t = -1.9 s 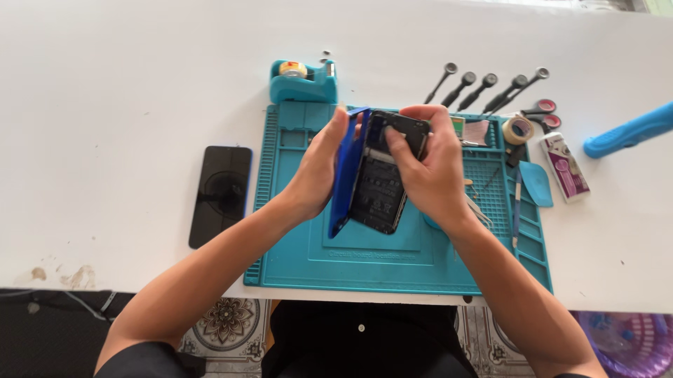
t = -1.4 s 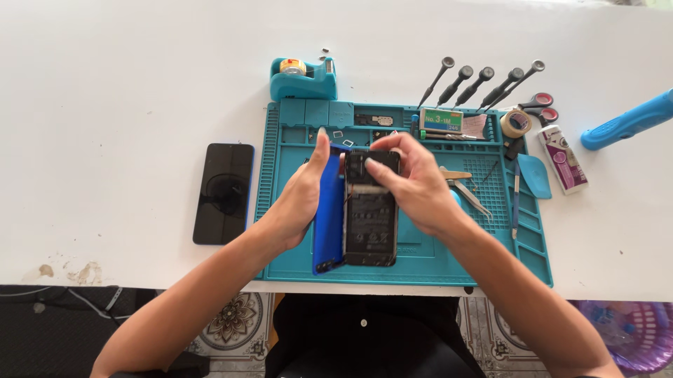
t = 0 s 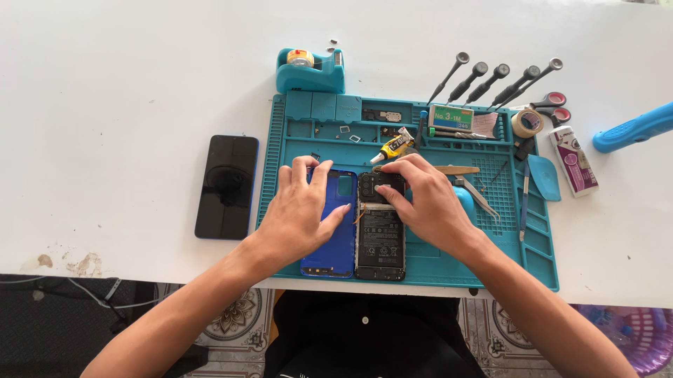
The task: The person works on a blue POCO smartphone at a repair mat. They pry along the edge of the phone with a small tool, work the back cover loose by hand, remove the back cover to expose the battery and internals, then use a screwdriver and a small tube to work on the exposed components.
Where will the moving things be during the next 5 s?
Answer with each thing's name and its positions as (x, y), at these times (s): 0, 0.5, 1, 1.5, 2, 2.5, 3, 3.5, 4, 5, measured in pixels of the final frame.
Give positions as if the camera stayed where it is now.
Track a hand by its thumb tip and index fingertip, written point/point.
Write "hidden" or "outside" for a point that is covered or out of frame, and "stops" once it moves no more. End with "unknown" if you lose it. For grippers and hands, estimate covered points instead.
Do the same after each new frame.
blue rubber air blower bulb: (463, 202) (463, 202) (463, 202) (463, 202) (463, 202) (467, 202) (497, 151) stops
black precision screwdriver: hidden hidden (466, 229) (466, 229) (466, 229) (470, 219) (474, 210) (477, 198) (443, 142) (422, 160)
left hand: (344, 212)/(323, 162) (370, 225)/(344, 166) (308, 149)/(301, 135) (304, 173)/(306, 149) (303, 173)/(303, 148) (303, 164)/(299, 142) (313, 157)/(313, 119) (331, 151)/(330, 122) (374, 157)/(382, 130) (374, 168)/(375, 155)
right hand: (379, 189)/(385, 171) (382, 191)/(391, 178) (435, 184)/(434, 176) (498, 163)/(500, 150) (535, 191)/(544, 191) (454, 221)/(450, 197) (463, 186)/(490, 196) (481, 198)/(487, 195) (446, 145)/(454, 109) (403, 167)/(424, 136)

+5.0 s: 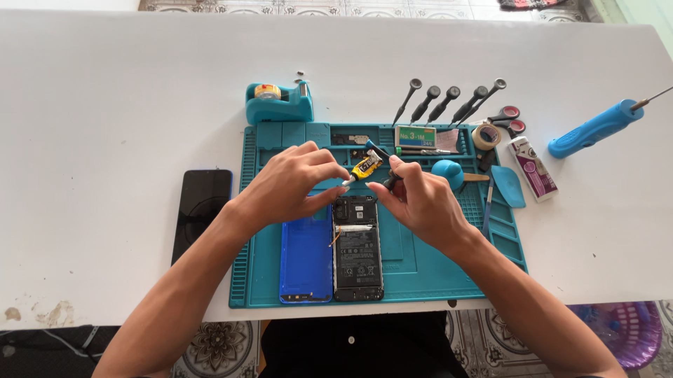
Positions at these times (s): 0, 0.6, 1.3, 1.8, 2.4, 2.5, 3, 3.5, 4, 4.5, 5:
black precision screwdriver: (392, 182) (383, 183) (384, 183) (406, 180) (398, 174) (392, 176) (388, 178) hidden hidden hidden (373, 183)
left hand: (346, 193)/(346, 181) (366, 217)/(363, 196) (375, 215)/(362, 188) (368, 215)/(358, 197) (339, 181)/(329, 177) (331, 177)/(324, 172) (330, 180)/(326, 178) (323, 164)/(327, 164) (339, 177)/(347, 149) (375, 199)/(373, 185) (373, 204)/(353, 187)
right hand: (374, 190)/(390, 160) (385, 177)/(386, 166) (378, 180)/(390, 168) (413, 163)/(421, 155) (417, 154)/(421, 150) (405, 158)/(412, 153) (392, 167)/(405, 160) (361, 178)/(377, 176) (363, 170)/(381, 166) (368, 182)/(364, 174) (366, 188)/(372, 172)

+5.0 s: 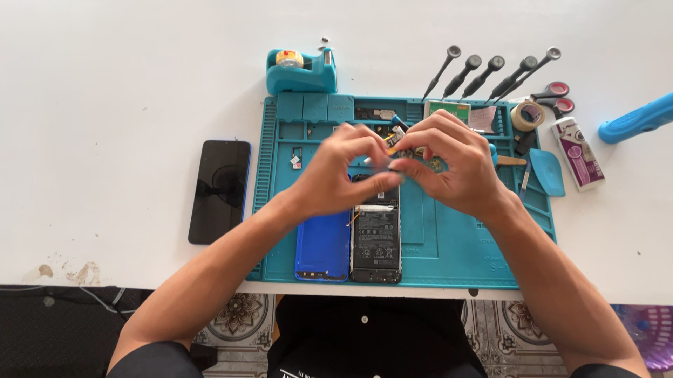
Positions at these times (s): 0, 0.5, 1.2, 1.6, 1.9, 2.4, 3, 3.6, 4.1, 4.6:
black precision screwdriver: (400, 161) (400, 164) (402, 143) (398, 156) (395, 158) (389, 155) (388, 152) (386, 160) (386, 161) (399, 148)
left hand: (398, 184)/(378, 164) (393, 207)/(387, 168) (371, 171)/(366, 162) (355, 157)/(352, 150) (355, 149)/(354, 146) (383, 177)/(388, 161) (381, 171)/(385, 167) (374, 201)/(363, 157) (372, 170)/(338, 167) (369, 175)/(368, 161)
right hand: (392, 166)/(400, 149) (389, 169)/(403, 150) (431, 127)/(432, 118) (407, 140)/(417, 134) (400, 143)/(410, 136) (380, 158)/(399, 146) (383, 154)/(396, 139) (375, 163)/(387, 146) (376, 163)/(391, 147) (408, 129)/(419, 122)

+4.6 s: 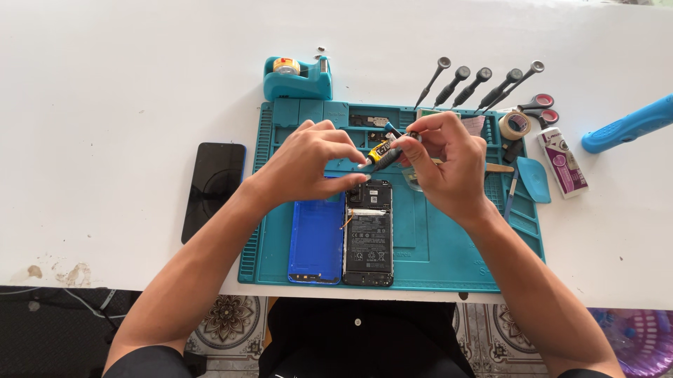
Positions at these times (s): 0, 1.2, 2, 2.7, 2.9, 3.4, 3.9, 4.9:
left hand: (362, 181)/(362, 168) (350, 175)/(363, 172) (349, 179)/(362, 174) (349, 177)/(360, 175) (355, 183)/(363, 176) (349, 164)/(346, 161) (356, 213)/(355, 183) (352, 208)/(351, 186)

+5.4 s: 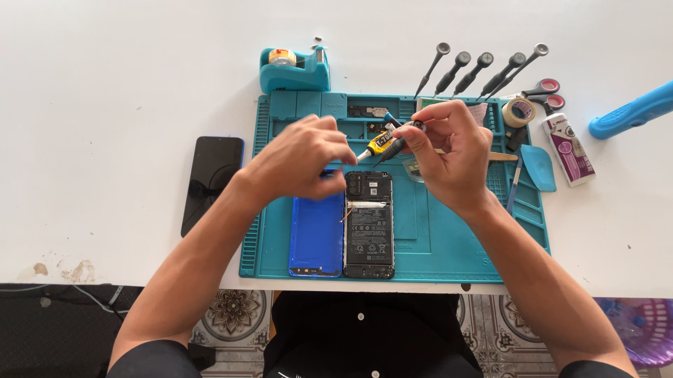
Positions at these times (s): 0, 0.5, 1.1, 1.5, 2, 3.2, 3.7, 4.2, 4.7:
black precision screwdriver: (397, 146) (380, 155) (389, 169) (376, 172) (372, 149) (375, 147) (381, 133) (368, 154) (366, 154)
left hand: (337, 168)/(348, 164) (332, 159)/(335, 162) (337, 181)/(339, 174) (352, 187)/(360, 166) (384, 180)/(372, 131) (350, 147)/(347, 147) (356, 158)/(353, 152) (355, 145)/(354, 143) (362, 179)/(361, 165)
right hand: (404, 126)/(417, 118) (385, 147)/(398, 133) (393, 165)/(405, 149) (379, 164)/(390, 157) (360, 139)/(378, 129) (374, 136)/(387, 123) (390, 118)/(404, 108) (367, 144)/(382, 129) (349, 160)/(371, 142)

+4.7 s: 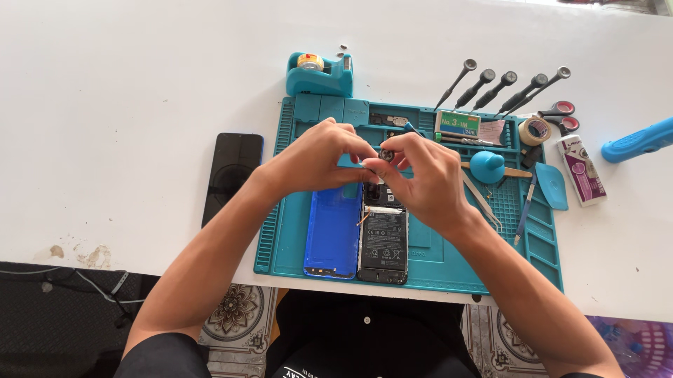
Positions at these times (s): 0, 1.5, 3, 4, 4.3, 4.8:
left hand: (376, 186)/(376, 172) (361, 140)/(349, 158) (365, 132)/(366, 140) (368, 207)/(362, 171) (353, 215)/(361, 171) (354, 200)/(322, 160)
right hand: (366, 166)/(388, 151) (369, 166)/(385, 150) (379, 163)/(395, 147) (363, 169)/(378, 156) (358, 175)/(375, 159) (360, 179)/(377, 162)

